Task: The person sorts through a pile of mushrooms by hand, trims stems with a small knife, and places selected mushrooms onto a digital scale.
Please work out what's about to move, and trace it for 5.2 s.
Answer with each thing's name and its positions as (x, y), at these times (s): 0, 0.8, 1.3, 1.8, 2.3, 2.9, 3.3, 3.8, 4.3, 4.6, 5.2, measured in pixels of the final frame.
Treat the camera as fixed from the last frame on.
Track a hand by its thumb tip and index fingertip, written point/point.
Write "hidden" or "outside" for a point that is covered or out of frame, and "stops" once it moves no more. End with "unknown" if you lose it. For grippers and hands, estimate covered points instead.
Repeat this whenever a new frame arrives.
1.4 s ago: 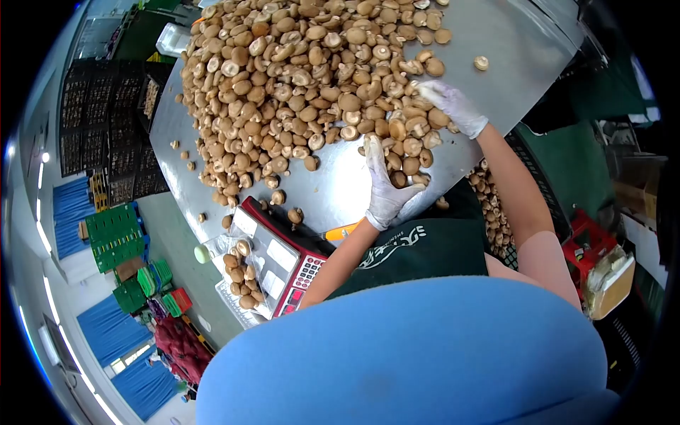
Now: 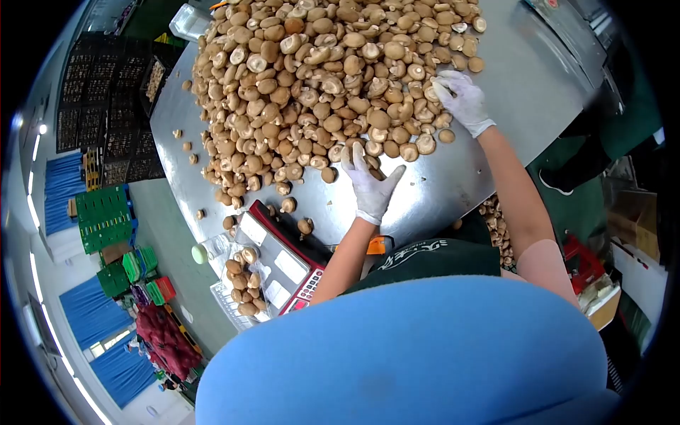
cluster of brown mushrooms: (409, 127) (423, 142) (432, 159) (434, 172) (427, 181) stops
handful of mushrooms: hidden hidden hidden hidden (417, 150) (383, 168) (390, 170) (361, 190) (364, 188) (360, 194) (245, 262)
left hand: (404, 169)/(355, 144) (431, 172)/(394, 130) (420, 165)/(412, 144) (422, 180)/(421, 162) (416, 168)/(399, 133) (373, 164)/(383, 159) (397, 177)/(387, 147) (358, 191)/(358, 166) (370, 198)/(346, 172) (366, 208)/(349, 186) (249, 269)/(225, 267)
right hand: (435, 87)/(435, 79) (433, 108)/(425, 106) (442, 145)/(430, 129) (422, 127)/(436, 122) (427, 147)/(419, 145) (443, 95)/(439, 82) (403, 166)/(392, 157) (376, 133)/(369, 117) (371, 166)/(363, 172) (367, 176)/(360, 183) (476, 122)/(463, 109)

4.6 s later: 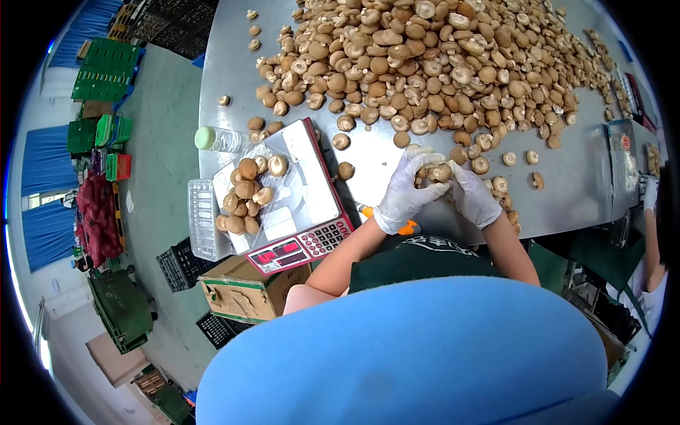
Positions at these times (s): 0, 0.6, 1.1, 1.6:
handful of mushrooms: (435, 174) (266, 171) (249, 185) (249, 185)
small oblong brown mushroom: (537, 181) (532, 179) (539, 183) (519, 176)
left hand: (445, 189)/(440, 161) (276, 180)/(252, 162) (419, 213)/(408, 168) (463, 228)/(469, 176)
right hand: (452, 164)/(437, 165) (544, 182)/(536, 166) (545, 197)/(550, 185) (527, 169)/(521, 158)

